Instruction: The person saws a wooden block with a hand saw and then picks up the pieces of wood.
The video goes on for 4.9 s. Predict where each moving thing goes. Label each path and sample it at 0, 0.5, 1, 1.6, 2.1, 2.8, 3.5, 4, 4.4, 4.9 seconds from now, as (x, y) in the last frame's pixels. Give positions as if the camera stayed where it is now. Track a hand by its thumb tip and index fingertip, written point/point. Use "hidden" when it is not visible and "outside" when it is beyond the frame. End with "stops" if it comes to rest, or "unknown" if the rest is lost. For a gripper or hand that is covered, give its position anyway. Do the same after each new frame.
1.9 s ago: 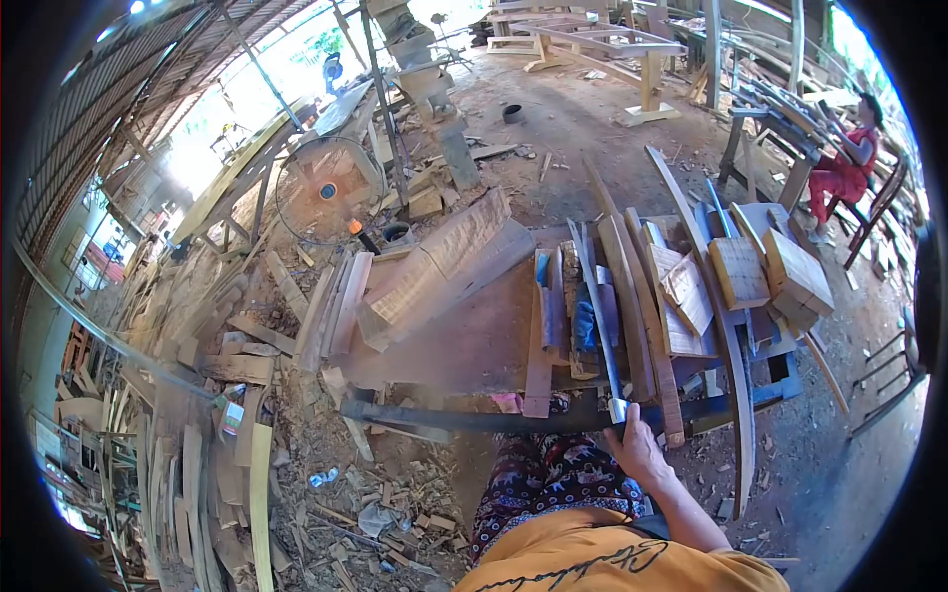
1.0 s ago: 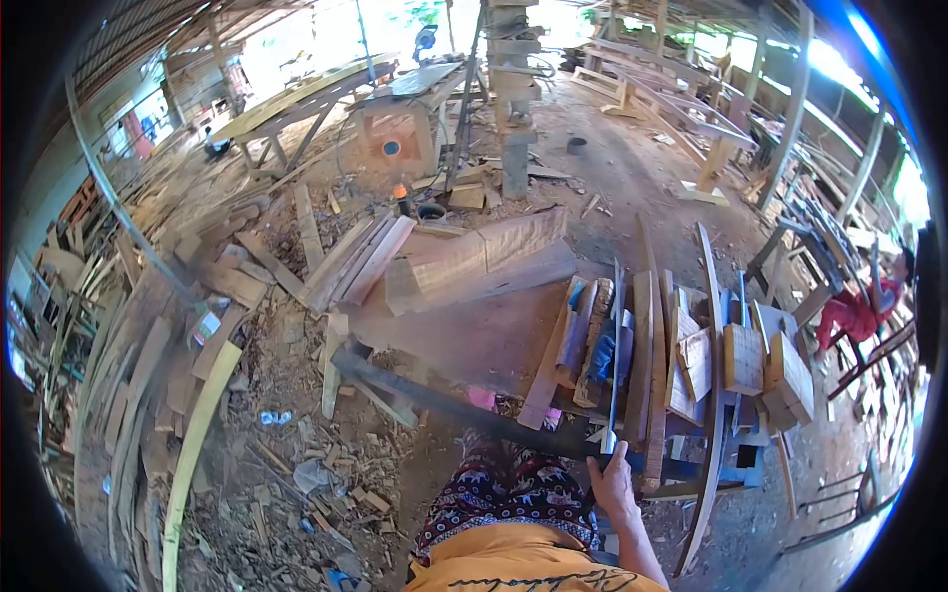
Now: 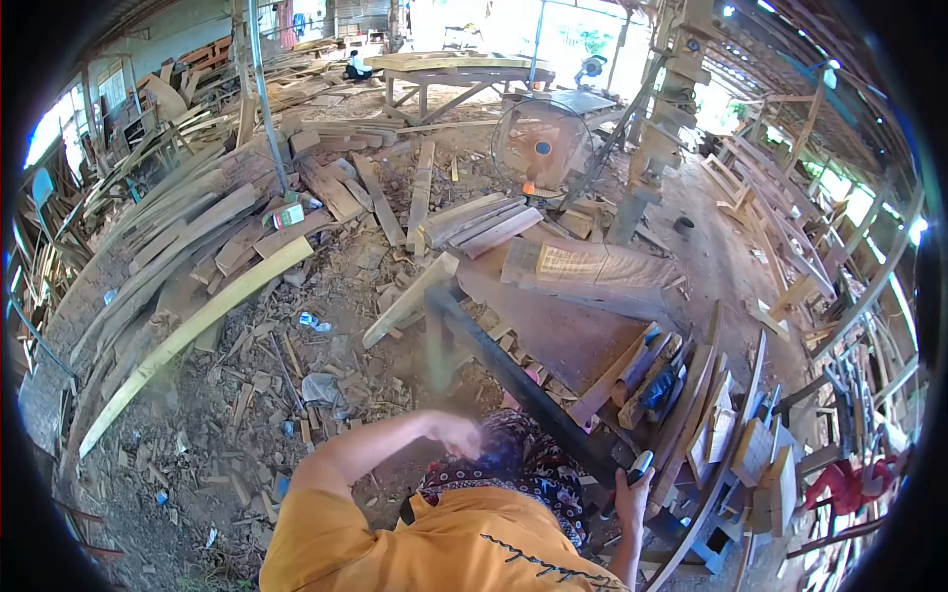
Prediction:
hand saw with white and black handle: (665, 431) (659, 425) (674, 423) (656, 333) (632, 298) (630, 305) (628, 297) (618, 275) (608, 244) (606, 250)
left hand: (476, 459)/(473, 459) (561, 477)/(555, 468) (547, 492)/(543, 485) (606, 258)/(599, 258) (599, 239)/(585, 250) (597, 238)/(580, 249) (598, 236)/(583, 250) (589, 249)/(581, 248) stops
right hand: (619, 472)/(646, 467) (621, 470)/(638, 469) (642, 471)/(640, 478) (644, 393)/(648, 396) (630, 348)/(640, 345) (628, 345)/(637, 353) (627, 342)/(636, 350) (617, 312)/(628, 314) (611, 272)/(621, 271) (606, 276)/(617, 277)

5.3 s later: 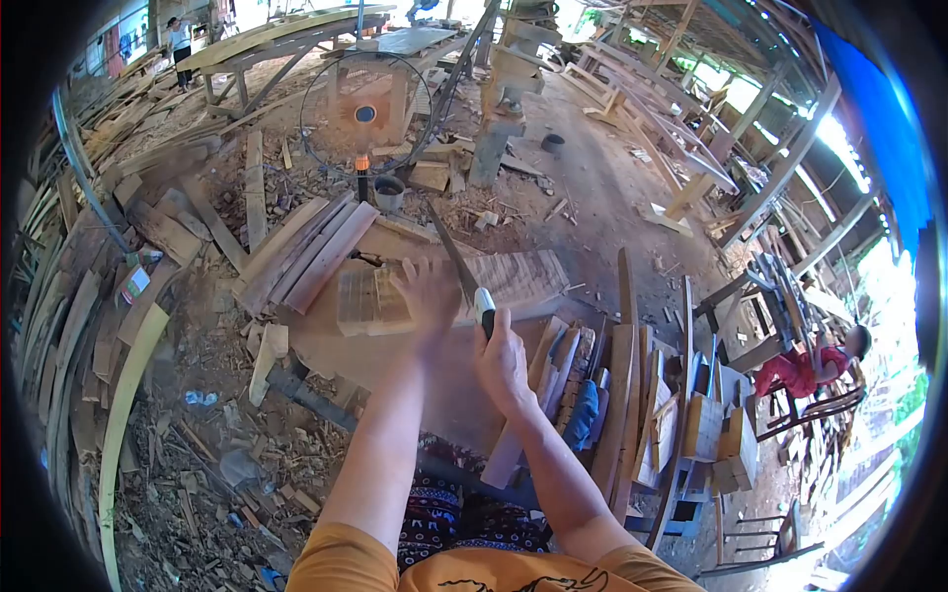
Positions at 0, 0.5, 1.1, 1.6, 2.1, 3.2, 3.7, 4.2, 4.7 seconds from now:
hand saw with white and black handle: (471, 287) (470, 272) (457, 258) (460, 270) (458, 276) (473, 309) (468, 309) (470, 297) (472, 297)
large wooden block with wavy grain: (456, 292) (456, 288) (449, 286) (444, 287) stops
right hand: (480, 327)/(494, 324) (478, 310)/(494, 302) (465, 284)/(482, 278) (475, 306)/(491, 295) (475, 314)/(492, 304) (491, 354)/(508, 338) (494, 360)/(509, 346) (488, 342)/(504, 327) (491, 341)/(507, 327)

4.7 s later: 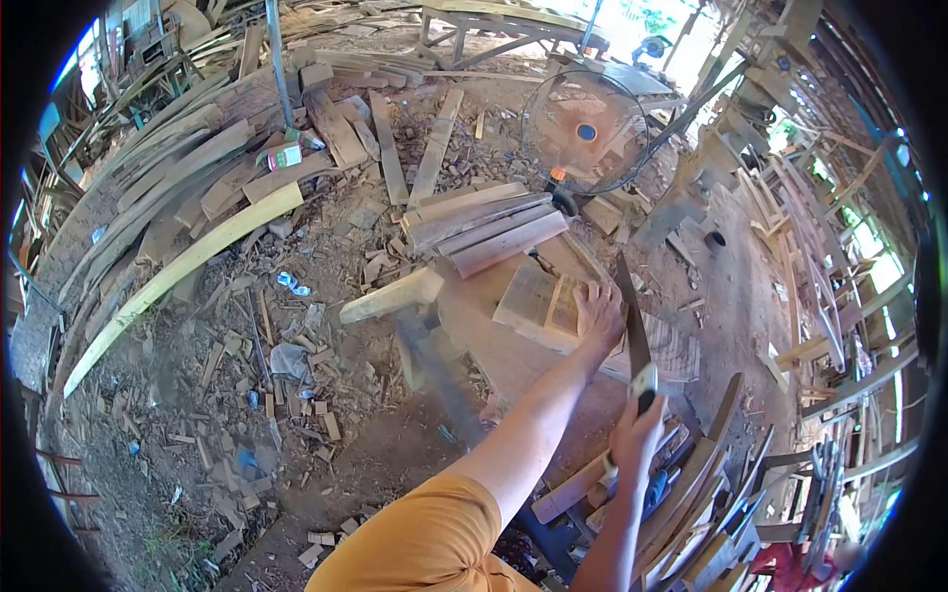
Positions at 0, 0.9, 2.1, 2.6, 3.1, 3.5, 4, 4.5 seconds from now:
hand saw with white and black handle: (640, 352) (639, 363) (639, 318) (642, 326) (643, 327) (640, 320) stops
right hand: (635, 397)/(651, 393) (630, 414)/(644, 414) (636, 354)/(646, 354) (639, 358)/(652, 359) (640, 364)/(652, 367) (637, 353)/(647, 358) stops

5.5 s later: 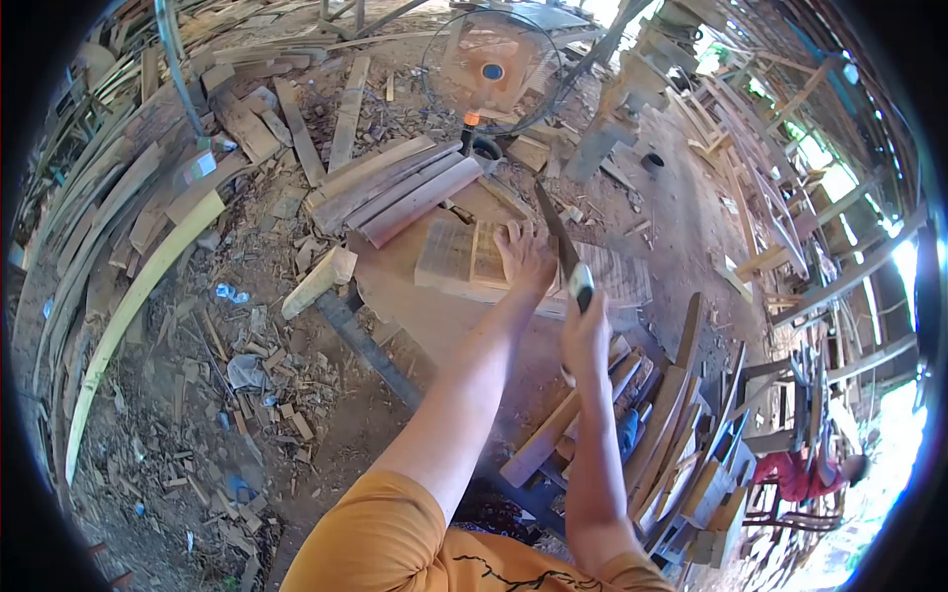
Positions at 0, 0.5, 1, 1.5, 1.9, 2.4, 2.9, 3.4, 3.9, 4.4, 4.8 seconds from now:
hand saw with white and black handle: (570, 262) (569, 268) (572, 277) (575, 286) (567, 250) (568, 255) (594, 385) (586, 391) (573, 360) (583, 346) (588, 321)
large wooden block with wavy grain: (535, 271) (533, 272) (536, 271) (535, 271) (536, 273) (533, 273) (556, 299) (556, 299) (557, 278) stops
left hand: (545, 246)/(544, 228) (545, 247)/(542, 233) (545, 243)/(544, 227) (543, 248)/(542, 230) (550, 253)/(548, 236) (546, 248)/(545, 234) (544, 311)/(541, 280) (445, 380)/(439, 362) (549, 258)/(539, 237) (554, 248)/(538, 245) (548, 240)/(532, 243)
right hand: (574, 300)/(587, 299) (573, 312)/(586, 313) (574, 322)/(587, 324) (575, 334)/(588, 333) (568, 281)/(583, 280) (561, 293)/(576, 293) (582, 441)/(597, 440) (566, 439)/(580, 444) (558, 432)/(576, 437) (570, 418)/(589, 426) (574, 385)/(594, 392)

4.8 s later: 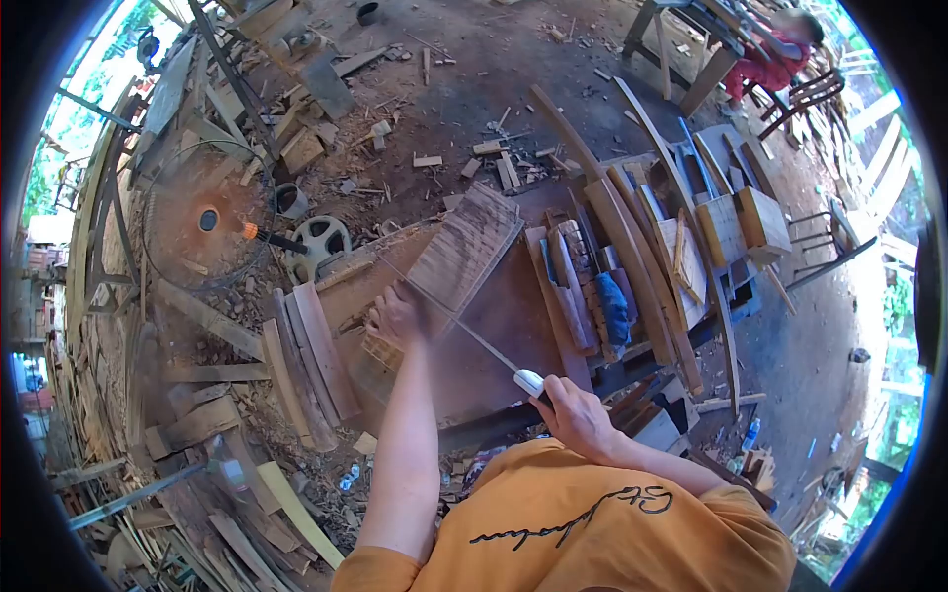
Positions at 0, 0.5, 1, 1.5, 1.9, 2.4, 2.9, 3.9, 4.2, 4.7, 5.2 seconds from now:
hand saw with white and black handle: (492, 351) (439, 313) (432, 300) (433, 303) (425, 301) (423, 262) (417, 279) (451, 321) (430, 303) (440, 310) (451, 317)
right hand: (534, 404)/(549, 393) (462, 355)/(477, 342) (456, 331)/(468, 319) (456, 338)/(471, 332) (453, 341)/(465, 336) (455, 308)/(467, 302) (453, 318)/(465, 311) (493, 368)/(510, 363) (462, 337)/(480, 332) (475, 348)/(489, 339) (492, 362)/(509, 354)

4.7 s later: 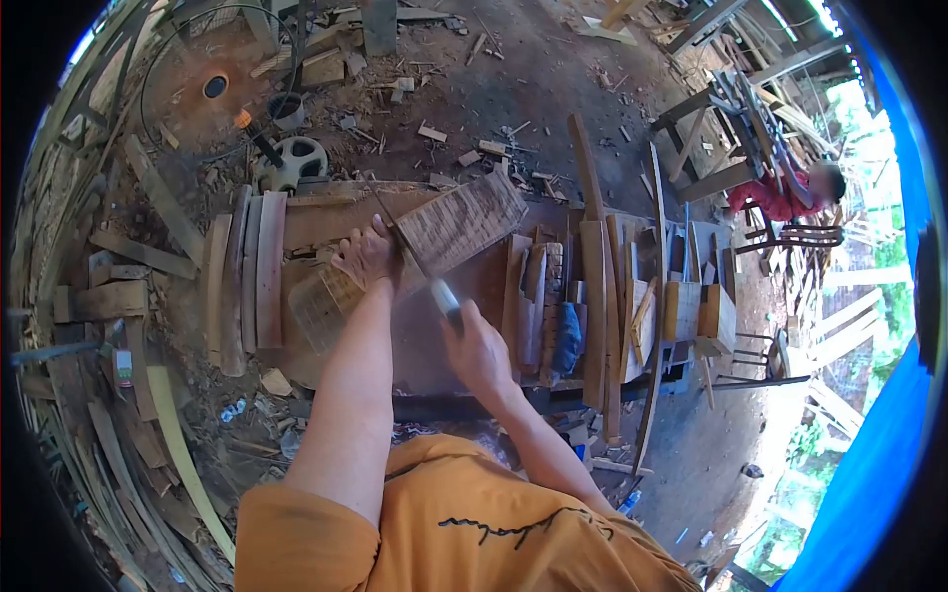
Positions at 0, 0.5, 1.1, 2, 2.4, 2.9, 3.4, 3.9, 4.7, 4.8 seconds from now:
hand saw with white and black handle: (425, 272) (434, 283) (465, 322) (457, 304) (450, 299) (455, 304) (460, 313) (459, 309) (426, 271) (452, 308)
right hand: (446, 323)/(462, 320) (458, 343)/(477, 341) (492, 399)/(511, 393) (481, 370)/(502, 367) (478, 362)/(498, 361) (485, 365)/(504, 361) (489, 380)/(511, 379) (484, 374)/(504, 370) (450, 327)/(469, 325) (478, 366)/(496, 362)

